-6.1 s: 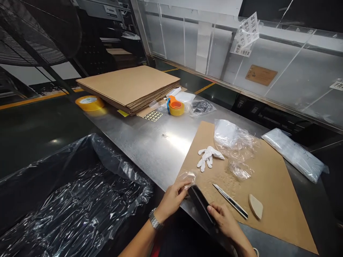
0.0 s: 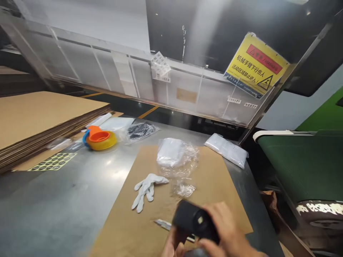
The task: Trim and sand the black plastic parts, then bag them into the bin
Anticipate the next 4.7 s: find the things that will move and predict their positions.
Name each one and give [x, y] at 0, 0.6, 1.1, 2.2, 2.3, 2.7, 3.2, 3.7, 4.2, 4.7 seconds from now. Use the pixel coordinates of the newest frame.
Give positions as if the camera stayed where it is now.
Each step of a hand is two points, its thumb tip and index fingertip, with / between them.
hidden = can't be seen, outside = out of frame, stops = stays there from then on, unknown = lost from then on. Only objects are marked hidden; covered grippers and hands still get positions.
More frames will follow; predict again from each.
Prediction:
black plastic part: [195, 223] outside outside outside outside outside outside outside outside outside
beige sanding sponge: hidden [194, 236] outside outside outside outside outside [203, 216] stops
utility knife: [174, 230] [174, 230] [174, 230] [174, 230] [174, 230] [174, 230] [174, 230] [174, 230] [173, 231] outside
right hand: [207, 235]/[205, 205] [191, 247]/[189, 226] outside outside outside outside outside [196, 217]/[198, 207] [170, 232]/[169, 237] outside

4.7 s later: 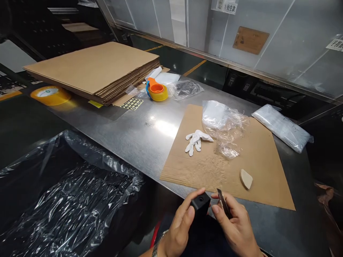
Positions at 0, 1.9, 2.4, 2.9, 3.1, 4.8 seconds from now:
black plastic part: [200, 207] [184, 200] [183, 199] [182, 199] [182, 200] [166, 200]
utility knife: [225, 205] hidden hidden [198, 249] [198, 249] hidden
left hand: [192, 204]/[201, 191] [172, 178]/[181, 168] [172, 178]/[180, 167] [171, 178]/[177, 167] [170, 180]/[177, 168] [145, 193]/[154, 175]

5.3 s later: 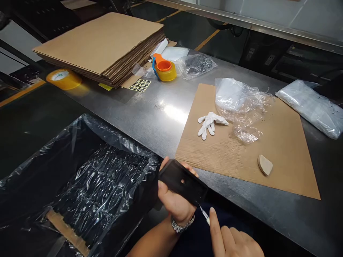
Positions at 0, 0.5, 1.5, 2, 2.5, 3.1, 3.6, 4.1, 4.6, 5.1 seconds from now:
black plastic part: [183, 181] [189, 179] [195, 182] [196, 183] [197, 183] [197, 184] [197, 183] [199, 184] [200, 184] [198, 180]
utility knife: hidden hidden [227, 219] [227, 219] [226, 219] [227, 220] [227, 218] [226, 214] [226, 213] [232, 224]
left hand: [160, 177]/[168, 159] [172, 165]/[179, 152] [183, 160]/[191, 150] [184, 162]/[192, 151] [184, 162]/[193, 152] [184, 164]/[193, 153] [187, 161]/[195, 152] [192, 160]/[200, 154] [193, 160]/[199, 153] [188, 158]/[196, 150]

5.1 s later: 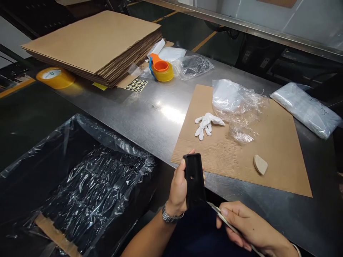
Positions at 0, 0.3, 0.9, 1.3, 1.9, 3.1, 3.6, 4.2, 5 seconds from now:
black plastic part: [195, 181] [198, 182] [204, 185] [203, 189] [204, 193] [210, 210] [210, 222] [215, 215] [215, 207]
utility knife: [228, 223] [234, 163] [238, 161] stops
left hand: [185, 159]/[193, 151] [192, 159]/[202, 155] [200, 160]/[207, 156] [203, 165]/[215, 178] [207, 167]/[213, 178] [219, 181]/[228, 190] [222, 181]/[222, 188] [213, 179]/[231, 207] unknown
right hand: [219, 205]/[218, 227] [233, 164]/[230, 165] [212, 207]/[210, 211] [220, 180]/[214, 183] [208, 225]/[211, 228] [216, 242]/[222, 243] [204, 231]/[205, 214] [218, 184]/[217, 185] [221, 186]/[228, 200]

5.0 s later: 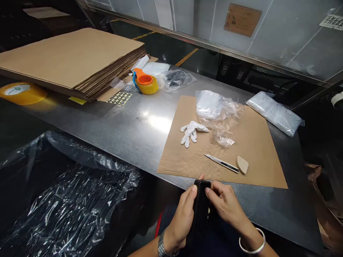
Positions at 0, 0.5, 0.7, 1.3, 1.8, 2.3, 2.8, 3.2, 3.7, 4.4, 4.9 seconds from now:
black plastic part: [199, 211] [195, 202] [195, 196] [195, 182] [202, 159] [200, 154] [201, 158] stops
clear plastic bag: hidden hidden hidden hidden [222, 111] [219, 109] [222, 119] [220, 126] [204, 153] [197, 159] [189, 163]
right hand: [205, 189]/[212, 201] [200, 210]/[201, 186] [202, 209]/[202, 181] [214, 169]/[209, 169] [217, 112]/[218, 109] [214, 107]/[216, 104] [224, 111]/[225, 108] [215, 138]/[210, 141] [220, 142]/[218, 147] [208, 159]/[213, 163] [196, 166]/[196, 172]

